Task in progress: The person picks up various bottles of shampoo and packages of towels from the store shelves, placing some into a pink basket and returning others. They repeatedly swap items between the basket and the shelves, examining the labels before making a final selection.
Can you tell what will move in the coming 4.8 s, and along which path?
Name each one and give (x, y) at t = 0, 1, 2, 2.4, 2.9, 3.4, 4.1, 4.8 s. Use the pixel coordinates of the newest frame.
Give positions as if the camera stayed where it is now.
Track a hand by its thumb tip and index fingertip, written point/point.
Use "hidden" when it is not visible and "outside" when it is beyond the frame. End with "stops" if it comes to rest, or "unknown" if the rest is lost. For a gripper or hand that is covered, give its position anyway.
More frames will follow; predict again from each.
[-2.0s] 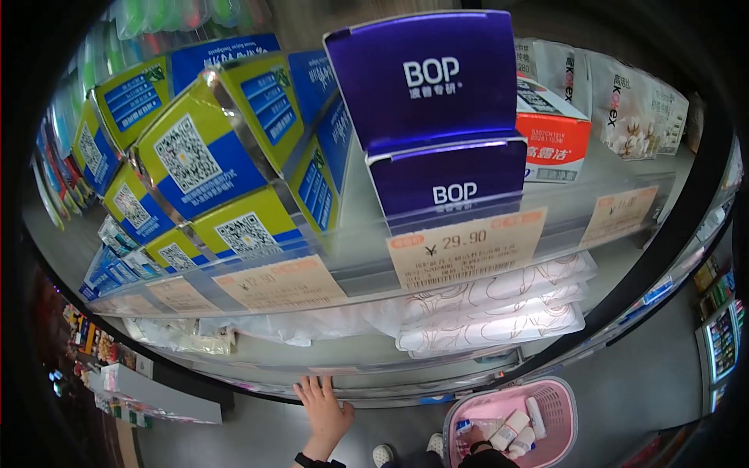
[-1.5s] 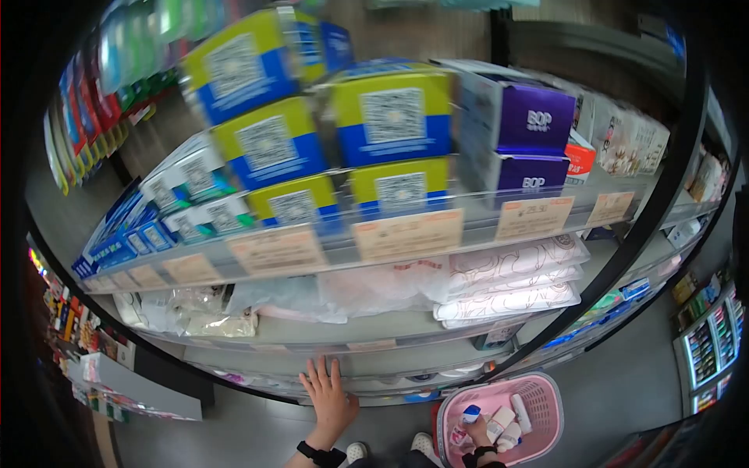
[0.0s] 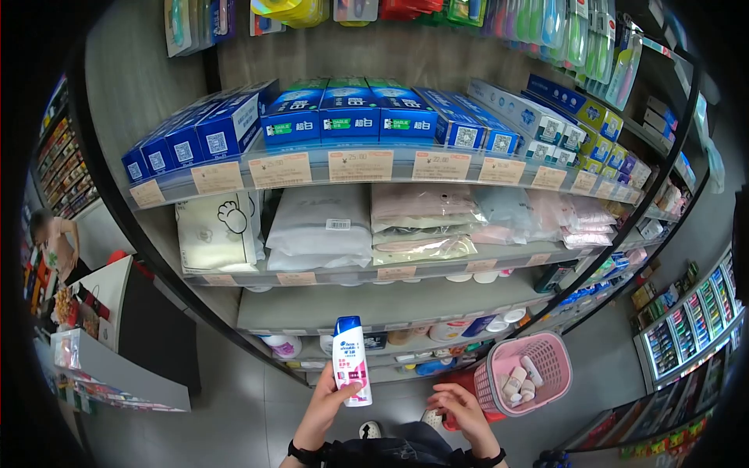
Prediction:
white and pink shampoo bottle with blue cap: (350, 362) (344, 367) (345, 374) (347, 377) (354, 376) (358, 377) (354, 379) (290, 382)
left hand: (359, 385)/(351, 359) (348, 385)/(344, 362) (348, 392)/(345, 371) (353, 396)/(348, 373) (358, 395)/(354, 370) (362, 395)/(358, 370) (359, 399)/(354, 373) (290, 399)/(288, 375)
right hand: (442, 399)/(435, 388) (436, 406)/(432, 394) (437, 417)/(432, 405) (439, 419)/(435, 406) (442, 417)/(438, 406) (444, 416)/(440, 404) unknown

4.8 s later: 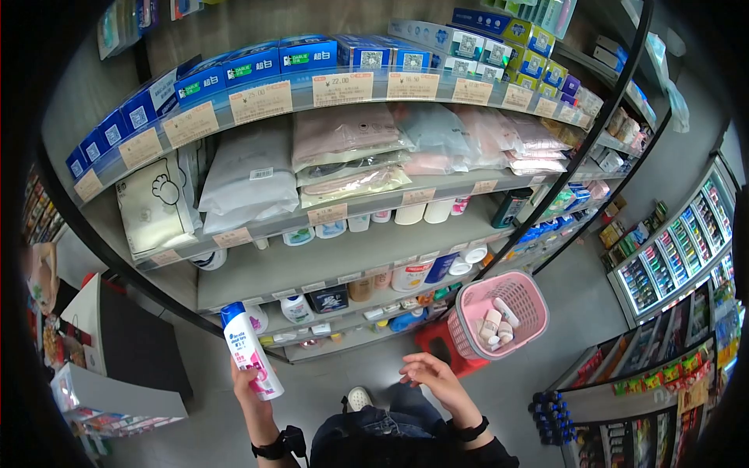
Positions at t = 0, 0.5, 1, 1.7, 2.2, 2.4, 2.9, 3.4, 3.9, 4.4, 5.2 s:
white and pink shampoo bottle with blue cap: (249, 351) (259, 363) (343, 375) (406, 419) (413, 426) (415, 424) (413, 420) (412, 411) (445, 373) (417, 350) (480, 221)
left hand: (252, 369)/(247, 345) (263, 381)/(259, 357) (348, 382)/(351, 377) (433, 430)/(418, 419) (449, 440)/(426, 427) (450, 437)/(427, 425) (449, 434)/(427, 420) (446, 426)/(426, 412) (477, 395)/(457, 369) (431, 377)/(420, 349) (351, 343)/(346, 339)
right hand: (411, 372)/(405, 360) (417, 379)/(409, 367) (491, 393)/(482, 385) (518, 401)/(507, 396) (521, 404)/(510, 400) (523, 404)/(512, 400) (522, 399)/(511, 396) (519, 393)/(509, 390) (495, 389)/(484, 380) (422, 359)/(415, 340) (475, 223)/(490, 208)

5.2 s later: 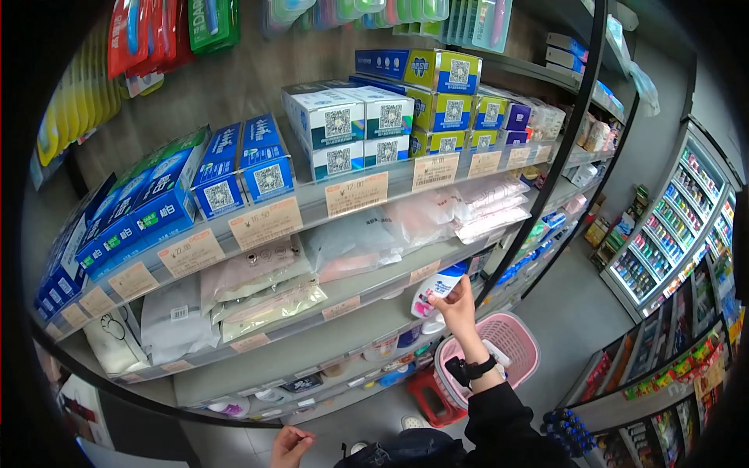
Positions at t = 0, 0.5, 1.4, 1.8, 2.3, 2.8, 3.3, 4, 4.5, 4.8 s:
white and pink shampoo bottle with blue cap: (438, 290) (427, 284) stops
pink towel in clear and cream package: (462, 381) (462, 381) (462, 381) (462, 381) (447, 386) (463, 364) (471, 341) (415, 396) (352, 409) (343, 426)
left hand: (312, 441)/(307, 437) (341, 424)/(340, 424) (331, 348)/(316, 332) (335, 348)/(314, 331) (336, 350)/(319, 338) (331, 351)/(310, 335) (408, 378)/(386, 360) (401, 420)/(378, 396) (305, 431)/(299, 407) (284, 430)/(299, 413)
right hand: (429, 299)/(444, 277) (425, 281)/(432, 264) (491, 346)/(494, 336) (463, 380)/(461, 368) (443, 381)/(443, 375) (470, 364)/(472, 357) (501, 326)/(491, 321) (449, 374)/(433, 357) (420, 387)/(404, 363) (395, 431)/(372, 424)

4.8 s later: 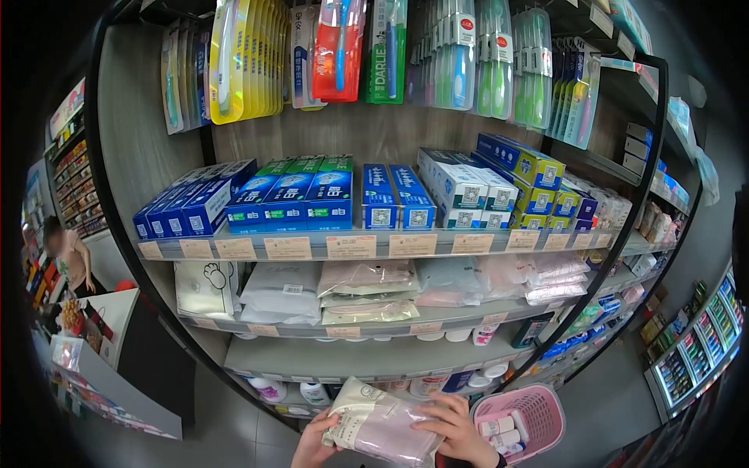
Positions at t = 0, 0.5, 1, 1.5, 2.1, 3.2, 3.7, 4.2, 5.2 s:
pink towel in clear and cream package: (384, 426) (387, 401) (357, 362) (346, 284) (354, 275) (367, 271) stops
white and pink Clear tube: hidden hidden hidden hidden hidden (511, 444) (511, 444) (506, 437) (486, 396)
left hand: (328, 415)/(346, 407) (306, 421)/(327, 414) (287, 440)/(300, 432) (289, 442)/(301, 432) (300, 446)/(313, 436) (411, 354)/(412, 325) (436, 330)/(429, 310) (433, 337)/(426, 312) (480, 423)/(470, 407)
right hand: (429, 438)/(417, 423) (439, 428)/(443, 421) (417, 384)/(412, 387) (389, 295)/(372, 267) (383, 279)/(381, 257) (545, 416)/(543, 413) (502, 436)/(504, 429) (495, 444)/(494, 444) (501, 392)/(488, 388)

